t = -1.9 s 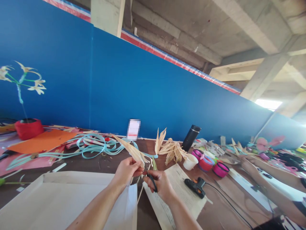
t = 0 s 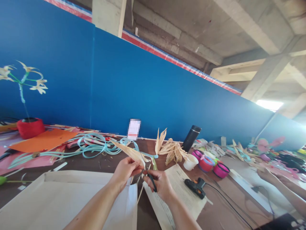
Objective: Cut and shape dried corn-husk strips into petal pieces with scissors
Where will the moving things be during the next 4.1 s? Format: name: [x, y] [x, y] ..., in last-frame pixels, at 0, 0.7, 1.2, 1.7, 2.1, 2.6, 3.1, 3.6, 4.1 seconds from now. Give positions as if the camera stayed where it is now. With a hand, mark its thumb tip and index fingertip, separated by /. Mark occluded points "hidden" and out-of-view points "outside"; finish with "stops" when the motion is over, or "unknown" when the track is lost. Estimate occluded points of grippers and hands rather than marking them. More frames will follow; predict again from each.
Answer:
dried corn husk piece: [133, 153] [133, 153] [132, 153] [133, 153] [133, 153] [134, 153] [139, 149] [136, 145] [137, 145]
left hand: [142, 161]/[139, 163] [142, 160]/[140, 162] [141, 159]/[139, 163] [142, 160]/[140, 164] [142, 160]/[140, 163] [143, 161]/[141, 164] [138, 159]/[138, 161] [135, 156]/[135, 158] [136, 156]/[135, 159]
right hand: [145, 177]/[142, 176] [145, 178]/[142, 177] [145, 179]/[142, 176] [145, 179]/[142, 177] [145, 178]/[142, 177] [144, 179]/[142, 177] [146, 180]/[142, 176] [146, 178]/[143, 175] [141, 185]/[139, 181]

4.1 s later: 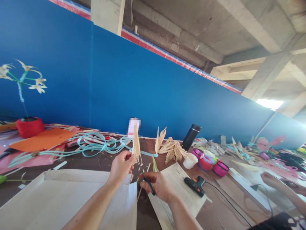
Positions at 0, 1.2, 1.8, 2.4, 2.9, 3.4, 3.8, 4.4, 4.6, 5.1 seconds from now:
dried corn husk piece: [136, 144] [136, 146] [136, 146] [139, 146] [142, 146] [142, 147] [141, 147] [142, 148] [142, 148] [144, 148]
black-handled scissors: [146, 179] [147, 177] [147, 176] [147, 175] [149, 173] [149, 174] [148, 174] [147, 177] stops
left hand: [136, 155]/[135, 157] [137, 156]/[135, 158] [138, 156]/[136, 158] [140, 157]/[138, 159] [142, 159]/[140, 160] [142, 159]/[140, 162] [141, 159]/[139, 162] [139, 161]/[137, 164] stops
right hand: [141, 183]/[139, 179] [142, 183]/[140, 177] [143, 182]/[140, 176] [142, 181]/[140, 175] [146, 177]/[143, 174] [146, 176]/[143, 175] [145, 178]/[142, 176] [145, 181]/[142, 179] stops

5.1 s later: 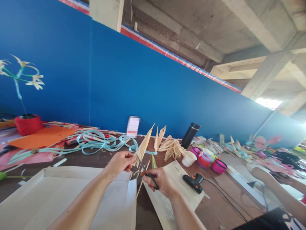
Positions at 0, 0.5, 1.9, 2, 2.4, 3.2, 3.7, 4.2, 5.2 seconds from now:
dried corn husk piece: [143, 146] [142, 147] [143, 149] [143, 149] [135, 143] [142, 148] [136, 153] [137, 151] [143, 152]
black-handled scissors: [146, 174] [146, 174] [145, 175] [145, 175] [146, 175] [153, 163] stops
left hand: [138, 157]/[135, 161] [138, 162]/[135, 164] [137, 165]/[136, 166] [137, 165]/[135, 167] [135, 156]/[132, 159] [146, 161]/[144, 163] [146, 159]/[145, 162] [143, 161]/[141, 164] [145, 169]/[147, 170]
right hand: [144, 178]/[141, 176] [143, 178]/[141, 178] [143, 180]/[141, 180] [143, 180]/[140, 179] [143, 180]/[141, 179] [147, 167]/[150, 161] [148, 167]/[151, 161] [149, 166]/[151, 161] [147, 168]/[150, 162]

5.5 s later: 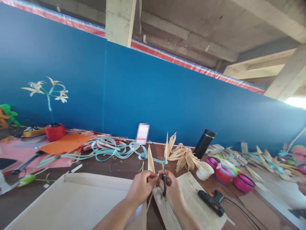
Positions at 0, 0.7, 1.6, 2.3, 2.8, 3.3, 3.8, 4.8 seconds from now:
dried corn husk piece: [151, 161] [150, 160] [147, 158] [147, 156] [146, 155] [143, 151] [139, 147] [139, 151]
black-handled scissors: [164, 175] [163, 175] [166, 174] [170, 174] [174, 172] [160, 178] [155, 191] [155, 186]
left hand: [156, 178]/[158, 181] [156, 177]/[157, 181] [150, 173]/[151, 167] [146, 168]/[146, 170] [146, 167]/[146, 168] [145, 166]/[143, 164] [141, 161]/[139, 162] [147, 164]/[144, 166]
right hand: [157, 181]/[161, 173] [156, 181]/[159, 174] [160, 179]/[162, 173] [163, 175]/[166, 172] [167, 171]/[169, 169] [157, 181]/[155, 175] [149, 196]/[146, 190] [150, 190]/[147, 186]

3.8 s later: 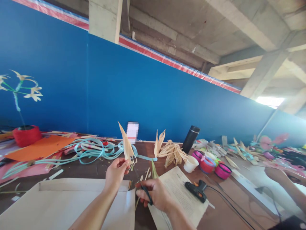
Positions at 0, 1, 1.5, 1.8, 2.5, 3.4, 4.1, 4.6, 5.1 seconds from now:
dried corn husk piece: [127, 146] [127, 150] [127, 149] [127, 150] [126, 151] [130, 150] [132, 150] [132, 150] [135, 153]
black-handled scissors: [144, 188] [144, 183] stops
left hand: [129, 160]/[128, 161] [135, 163]/[132, 164] [136, 163]/[133, 165] [137, 162]/[133, 166] [136, 162]/[134, 165] [137, 163]/[136, 167] [138, 164]/[137, 168] [138, 164]/[136, 169] [140, 168]/[137, 172]
right hand: [138, 193]/[135, 188] [138, 187]/[136, 184] [139, 185]/[137, 183] [140, 184]/[137, 183] [139, 183]/[138, 183] [138, 186]/[137, 184] stops

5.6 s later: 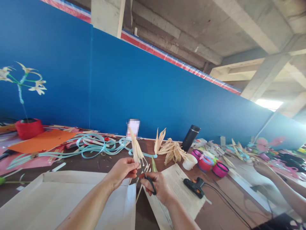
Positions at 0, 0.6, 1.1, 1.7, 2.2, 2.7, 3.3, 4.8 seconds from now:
dried corn husk piece: [137, 149] [137, 149] [138, 149] [140, 147] [142, 149] [143, 149] [142, 150] [145, 152]

